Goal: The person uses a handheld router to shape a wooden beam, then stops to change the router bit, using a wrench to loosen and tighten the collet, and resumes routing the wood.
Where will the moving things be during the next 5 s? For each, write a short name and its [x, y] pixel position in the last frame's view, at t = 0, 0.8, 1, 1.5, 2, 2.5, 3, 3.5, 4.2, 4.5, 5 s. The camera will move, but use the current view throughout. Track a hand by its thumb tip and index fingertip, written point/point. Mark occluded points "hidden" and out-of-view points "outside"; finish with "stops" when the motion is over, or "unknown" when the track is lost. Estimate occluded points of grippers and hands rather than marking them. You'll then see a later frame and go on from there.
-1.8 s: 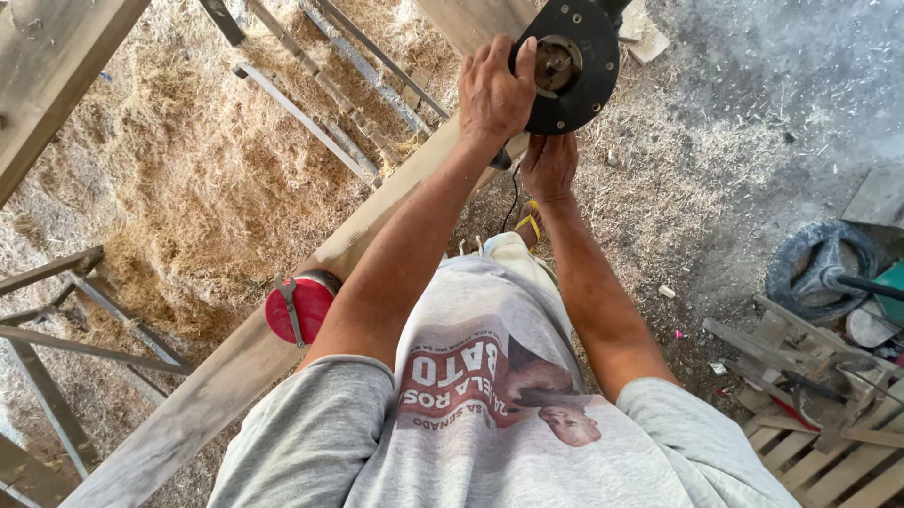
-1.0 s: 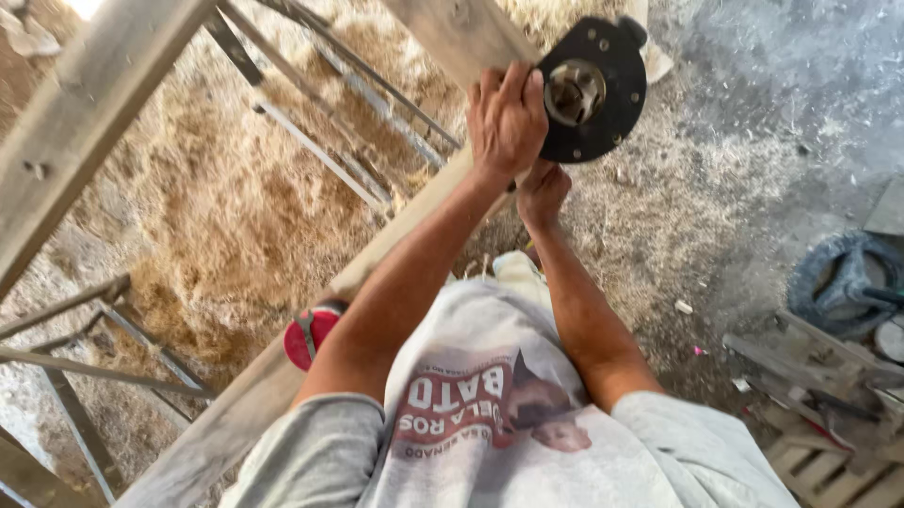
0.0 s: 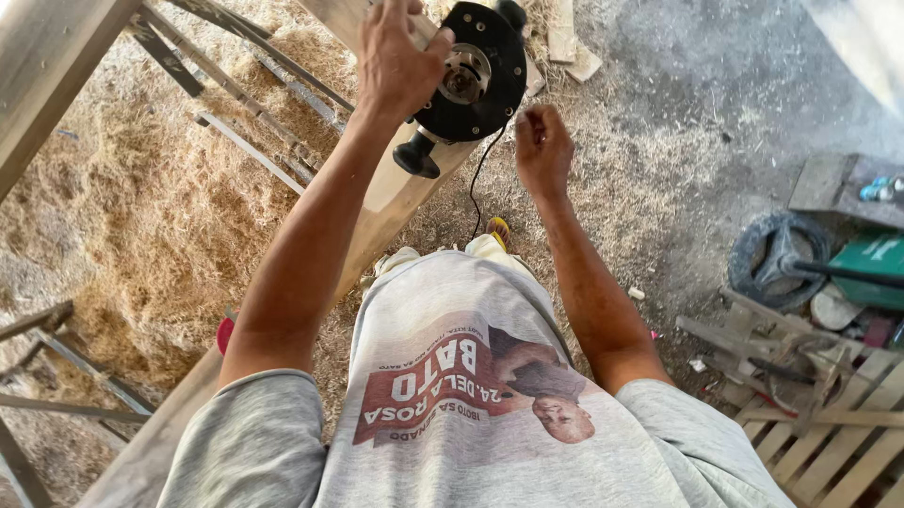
black plunge router: [463, 79] [464, 48] [464, 48] [464, 48] [464, 48] [456, 67] [451, 89] [457, 88] [459, 85] [468, 84] [473, 77]
small open-end wrench: [245, 326] [245, 326] [245, 326] [198, 254] [330, 105] [527, 6] [493, 136] [480, 160] [447, 154] [443, 152] [450, 141]
left hand: [443, 39]/[417, 11] [315, 260]/[312, 262] [294, 298]/[288, 303] [249, 235]/[233, 225] [353, 125]/[343, 111] [438, 37]/[411, 19] [417, 82]/[409, 91] [426, 76]/[417, 82] [428, 73]/[419, 82] [436, 71]/[427, 79] [443, 63]/[432, 69]
right hand: [523, 119]/[520, 121] [361, 239]/[366, 231] [297, 248]/[297, 227] [258, 217]/[257, 213] [366, 131]/[361, 102] [541, 42]/[529, 50] [492, 135]/[491, 156] [475, 145]/[465, 160] [450, 136]/[435, 142] [454, 126]/[437, 135] [456, 122]/[440, 130]

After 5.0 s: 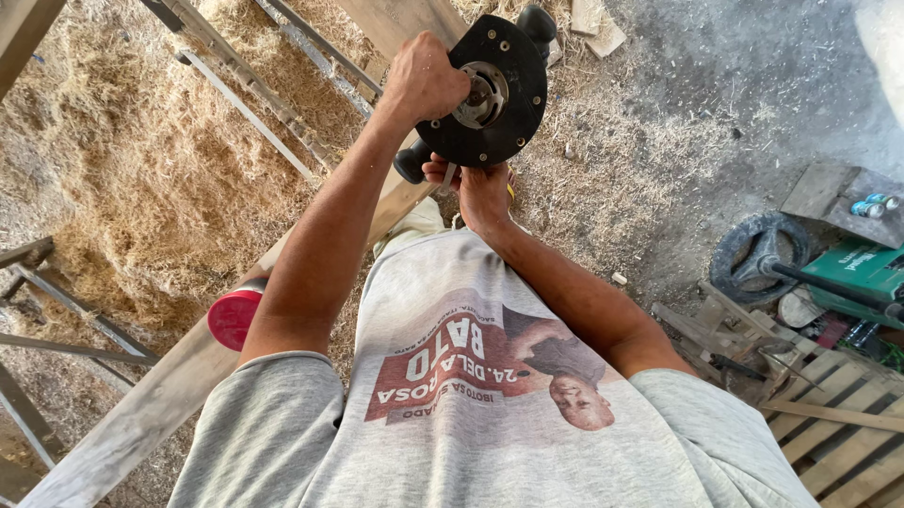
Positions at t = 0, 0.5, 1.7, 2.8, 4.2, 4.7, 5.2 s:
black plunge router: [483, 96] [487, 91] [485, 85] [467, 85] [516, 70] [522, 66] [528, 70]
small open-end wrench: [449, 176] [470, 173] [488, 167] [536, 89] [467, 161] [464, 149] [469, 149]
left hand: [452, 79]/[440, 83] [455, 72]/[445, 80] [454, 66]/[446, 72] [440, 66]/[428, 75] [494, 49]/[478, 49] [496, 44]/[484, 47] [504, 48]/[491, 49]
right hand: [461, 145]/[444, 148] [472, 140]/[459, 147] [521, 130]/[488, 142] [528, 87]/[530, 102] [482, 135]/[464, 137] [481, 126]/[464, 128] [487, 124]/[470, 123]

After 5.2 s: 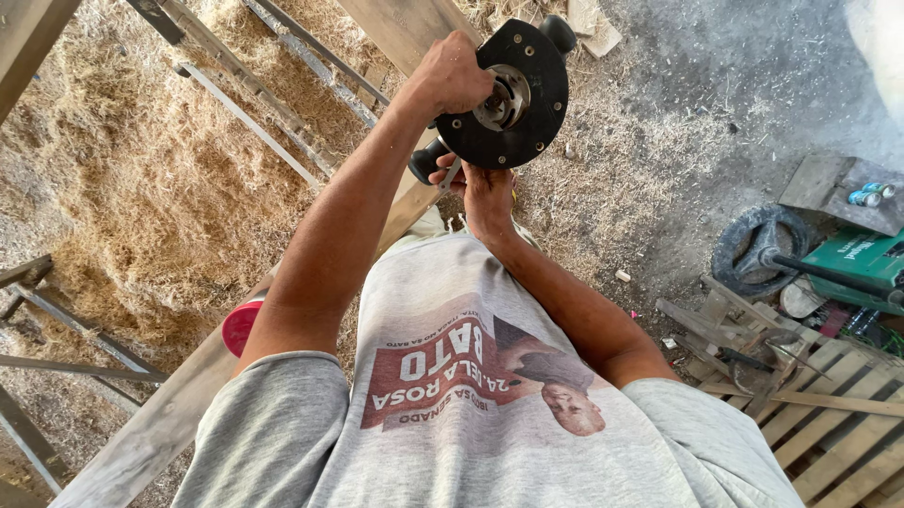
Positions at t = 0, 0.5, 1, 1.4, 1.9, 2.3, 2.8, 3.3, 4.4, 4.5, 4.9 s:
black plunge router: [503, 97] [507, 99] [509, 100] [501, 106] [484, 112] [476, 123] [462, 121] [455, 135] [434, 116] [433, 116] [421, 117]
small open-end wrench: [451, 174] [452, 176] [459, 178] [476, 192] [471, 191] hidden hidden hidden [481, 94] [480, 93] [497, 99]
left hand: [480, 78]/[468, 78] [483, 79]/[469, 78] [485, 82]/[474, 78] [476, 86]/[467, 82] [458, 97]/[448, 98] [446, 112]/[440, 116] [435, 111]/[429, 112] [428, 124]/[424, 125] [401, 105]/[400, 108] [399, 107]/[399, 110] [393, 108]/[391, 105]
right hand: [466, 150]/[450, 149] [469, 152]/[450, 159] [473, 154]/[457, 159] [492, 159]/[472, 171] [511, 129]/[463, 176] [494, 144]/[471, 186] [481, 151]/[482, 181] [495, 114]/[506, 129] [473, 84]/[481, 93] [472, 83]/[483, 97] [540, 76]/[546, 103]

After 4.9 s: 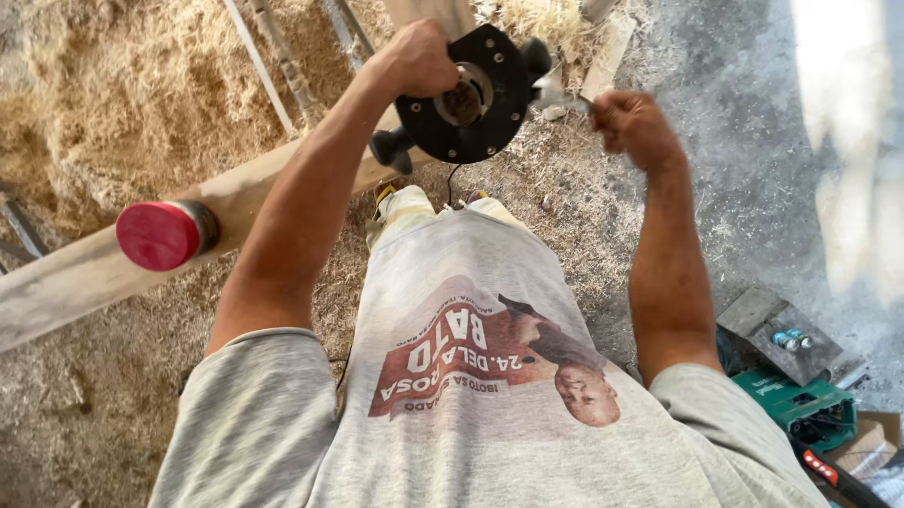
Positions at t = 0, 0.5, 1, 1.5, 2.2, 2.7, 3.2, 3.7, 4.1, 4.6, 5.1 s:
black plunge router: [466, 96] [458, 99] [493, 103] [479, 102] [475, 111] [474, 113] [470, 120] [474, 125] [477, 125] [459, 123] [450, 123]
small open-end wrench: [562, 93] [436, 190] [435, 112] [392, 133] stops
left hand: [442, 73]/[441, 71] [439, 87]/[445, 81] [477, 87]/[476, 86] [480, 82]/[477, 78] [488, 76]/[479, 69] [494, 84]/[494, 88] [491, 94]/[490, 97] [475, 93]/[477, 78] [464, 61]/[478, 74] [466, 63]/[469, 70] [450, 58]/[455, 55]
right hand: [603, 99]/[598, 129] [449, 205]/[458, 211] [428, 157]/[425, 163] [496, 117]/[509, 103] [479, 113]/[499, 96] [475, 119]/[481, 97] [470, 123]/[477, 106] [483, 122]/[498, 98] [469, 114]/[470, 104] [469, 118]/[475, 106] [453, 126]/[473, 78]

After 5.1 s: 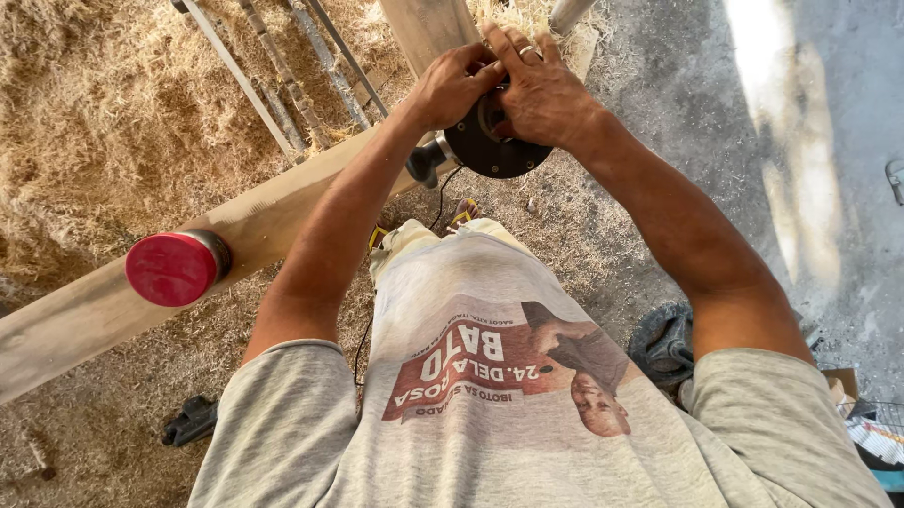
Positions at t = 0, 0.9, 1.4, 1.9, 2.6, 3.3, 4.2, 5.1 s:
black plunge router: [492, 127] [476, 122] [473, 129] [488, 116] [488, 123] [486, 122] [511, 108] [523, 114]
small open-end wrench: [404, 143] [404, 143] [404, 143] [404, 143] [404, 143] [404, 143] hidden [518, 196]
left hand: [498, 64]/[494, 62] [452, 67]/[455, 86] [472, 73]/[473, 61] [497, 65]/[505, 58] [467, 67]/[458, 63] [461, 70]/[459, 85] [513, 100]/[518, 39] [508, 128]/[502, 112]
right hand: [494, 130]/[512, 83] [473, 130]/[443, 87] [485, 125]/[476, 116] [499, 124]/[485, 103] [486, 120]/[468, 86] [482, 127]/[471, 113] [457, 218]/[459, 221] [528, 230]/[524, 228]

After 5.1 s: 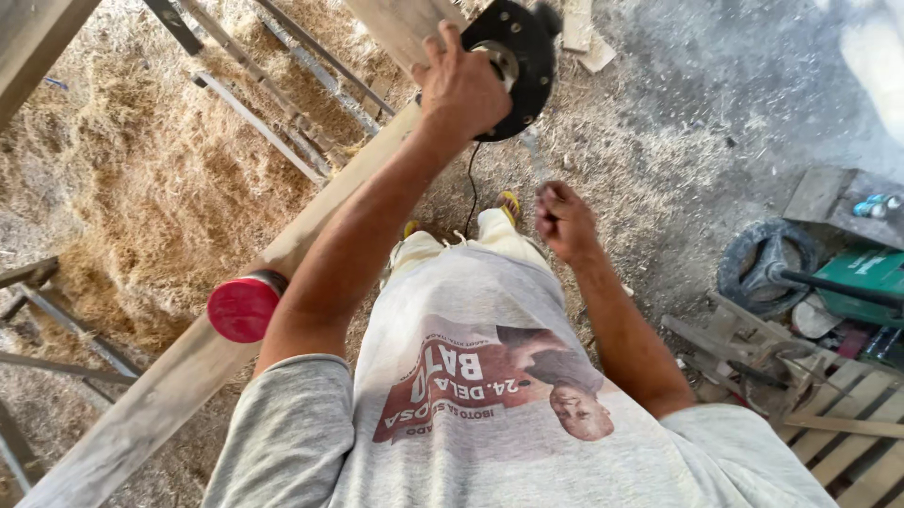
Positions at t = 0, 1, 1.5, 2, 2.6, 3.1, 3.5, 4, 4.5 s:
small open-end wrench: [535, 158] [504, 103] [507, 100] [511, 101] [516, 96] [515, 93] [608, 99] [394, 219] [331, 197]
dark router bit: hidden [486, 67] [488, 67] [492, 68] [494, 68] [488, 68] [476, 41] [345, 114] [223, 220]
left hand: [489, 91]/[481, 76] [474, 81]/[466, 86] [476, 85]/[470, 90] [481, 86]/[471, 91] [493, 84]/[475, 70] [497, 72]/[478, 63] [479, 56]/[477, 41] [346, 126]/[342, 109] [215, 231]/[237, 229]
right hand: [549, 191]/[544, 191] [510, 119]/[508, 123] [510, 120]/[511, 124] [515, 122]/[518, 121] [529, 119]/[524, 115] [537, 124]/[529, 130] [613, 144]/[603, 145] [407, 214]/[412, 216] [338, 200]/[331, 159]

